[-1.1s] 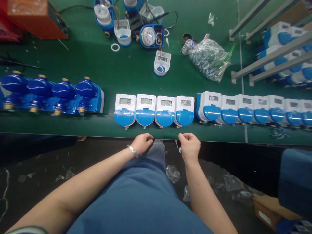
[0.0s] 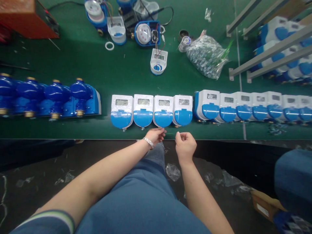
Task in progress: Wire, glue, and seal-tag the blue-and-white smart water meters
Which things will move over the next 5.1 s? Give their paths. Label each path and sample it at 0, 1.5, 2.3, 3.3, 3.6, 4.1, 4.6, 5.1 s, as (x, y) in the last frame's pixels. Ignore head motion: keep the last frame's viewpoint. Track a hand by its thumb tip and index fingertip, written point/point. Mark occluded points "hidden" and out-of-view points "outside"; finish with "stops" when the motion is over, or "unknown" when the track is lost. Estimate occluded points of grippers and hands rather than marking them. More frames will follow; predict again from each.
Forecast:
left hand: (164, 128)/(166, 132) (168, 129)/(170, 134) (164, 132)/(161, 134) (157, 131)/(158, 130) (158, 128)/(158, 127) (160, 128)/(159, 129) (164, 128)/(161, 129) (163, 128)/(161, 129)
right hand: (179, 132)/(179, 138) (179, 134)/(180, 138) (164, 135)/(164, 137) (166, 128)/(166, 132) (163, 130)/(163, 133) stops

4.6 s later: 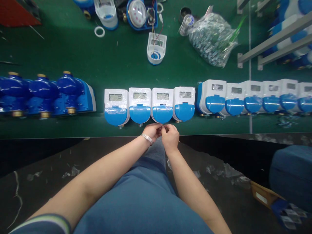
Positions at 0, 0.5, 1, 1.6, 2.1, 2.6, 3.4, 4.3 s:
left hand: (163, 124)/(161, 125) (163, 124)/(161, 125) (159, 126)/(159, 124) (159, 124)/(160, 124) (159, 121)/(160, 124) (157, 117)/(160, 123) stops

